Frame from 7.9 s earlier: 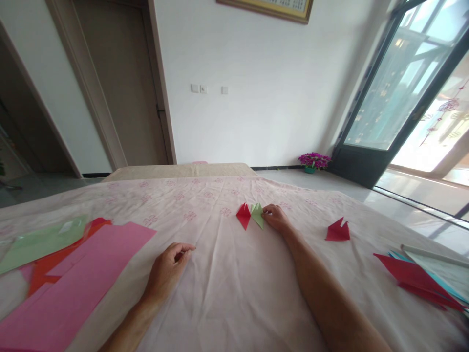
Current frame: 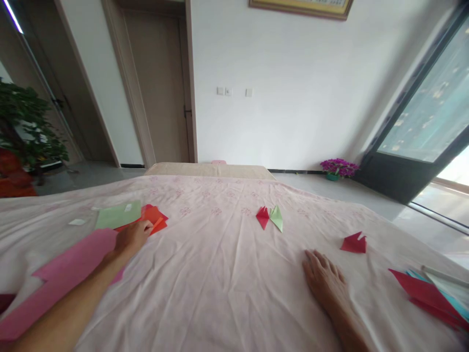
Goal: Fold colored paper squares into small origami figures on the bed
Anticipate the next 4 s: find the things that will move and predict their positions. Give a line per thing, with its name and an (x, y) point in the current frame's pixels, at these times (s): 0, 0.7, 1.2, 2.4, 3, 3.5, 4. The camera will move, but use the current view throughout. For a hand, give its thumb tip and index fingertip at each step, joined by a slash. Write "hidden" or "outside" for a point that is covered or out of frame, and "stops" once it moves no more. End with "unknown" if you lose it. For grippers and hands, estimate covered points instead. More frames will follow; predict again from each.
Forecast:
orange paper square: hidden (224, 266) (223, 268) (221, 280) (224, 272) stops
right hand: (308, 264)/(308, 253) (253, 287)/(248, 261) (230, 308)/(227, 278) (238, 296)/(232, 297) (243, 276)/(247, 287) (247, 278)/(250, 284) (248, 274)/(251, 282)

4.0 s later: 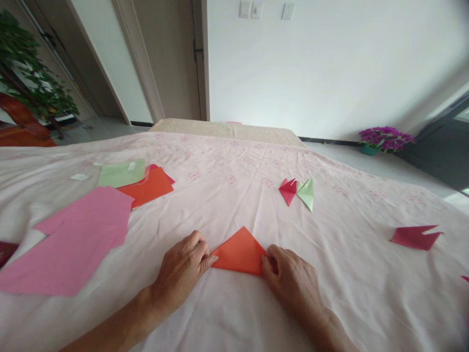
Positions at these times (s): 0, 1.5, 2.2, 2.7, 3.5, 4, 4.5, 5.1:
orange paper square: (240, 252) (240, 252) (245, 252) (243, 250) (241, 254) (240, 259) (239, 256) (251, 255)
left hand: (213, 254)/(206, 260) (210, 252)/(206, 257) (230, 286)/(244, 268) (247, 318)/(247, 271) (240, 330)/(239, 278) (205, 323)/(208, 274) (201, 275)/(194, 254) (212, 258)/(208, 255)
right hand: (269, 259)/(272, 268) (267, 255)/(271, 263) (267, 255)/(271, 257) (249, 294)/(234, 263) (239, 310)/(242, 270) (270, 317)/(272, 275) (270, 265)/(273, 242) (267, 265)/(267, 268)

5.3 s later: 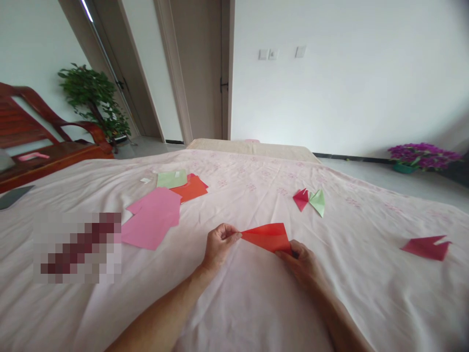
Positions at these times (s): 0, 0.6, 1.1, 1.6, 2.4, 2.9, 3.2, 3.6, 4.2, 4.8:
orange paper square: (268, 238) (259, 244) (260, 247) (254, 241) (262, 257) (265, 256) (262, 240) stops
left hand: (240, 233)/(237, 234) (246, 246)/(248, 231) (244, 252)/(252, 247) (249, 241)/(254, 243) (243, 248)/(249, 252) (242, 250)/(250, 254) (243, 247)/(244, 249) (241, 245)/(238, 250) (234, 236)/(237, 242) (241, 235)/(238, 241)
right hand: (280, 250)/(281, 254) (271, 257)/(269, 258) (265, 267)/(271, 233) (269, 276)/(251, 266) (293, 260)/(273, 247) (283, 266)/(272, 258) (284, 255)/(280, 258) (277, 241)/(283, 251) (277, 244)/(284, 254) (279, 240)/(284, 249)

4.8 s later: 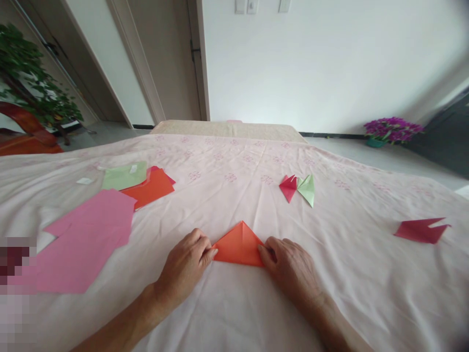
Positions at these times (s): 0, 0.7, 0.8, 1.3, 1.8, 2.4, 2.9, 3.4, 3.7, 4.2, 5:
orange paper square: (240, 246) (240, 246) (240, 246) (239, 245) (241, 245) (240, 245) (239, 245) (238, 249) (239, 253) (241, 251) (235, 268)
left hand: (214, 248)/(209, 257) (211, 248)/(208, 257) (210, 248)/(208, 257) (209, 247)/(207, 256) (216, 251)/(232, 242) (236, 293)/(243, 259) (244, 304)/(235, 259) (219, 308)/(218, 259) (197, 306)/(202, 265) (207, 267)/(209, 232) (208, 271)/(215, 288)
right hand: (264, 247)/(270, 258) (263, 245)/(269, 254) (263, 245)/(268, 254) (262, 243)/(269, 253) (262, 242)/(269, 253) (260, 249)/(257, 244) (245, 298)/(241, 262) (252, 302)/(250, 263) (284, 305)/(279, 269) (281, 274)/(278, 242) (289, 303)/(256, 272)

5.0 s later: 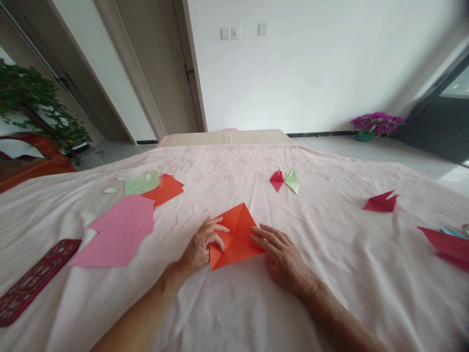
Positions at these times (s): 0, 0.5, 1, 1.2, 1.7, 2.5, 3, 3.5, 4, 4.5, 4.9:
left hand: (217, 240)/(223, 252) (215, 241)/(227, 239) (218, 242)/(226, 241) (221, 237)/(222, 238) (223, 234)/(215, 238) (221, 231)/(215, 236) (221, 232)/(215, 236) (221, 231)/(216, 235) (227, 233)/(236, 229) (234, 235)/(233, 230) (229, 238)/(228, 228)
right hand: (276, 256)/(251, 236) (267, 252)/(254, 249) (262, 245)/(249, 243) (257, 236)/(255, 243) (258, 233)/(265, 241) (257, 229)/(265, 238) (257, 228)/(264, 238) (257, 228)/(264, 238) (257, 231)/(252, 228) (254, 233)/(249, 237) (242, 235)/(247, 230)

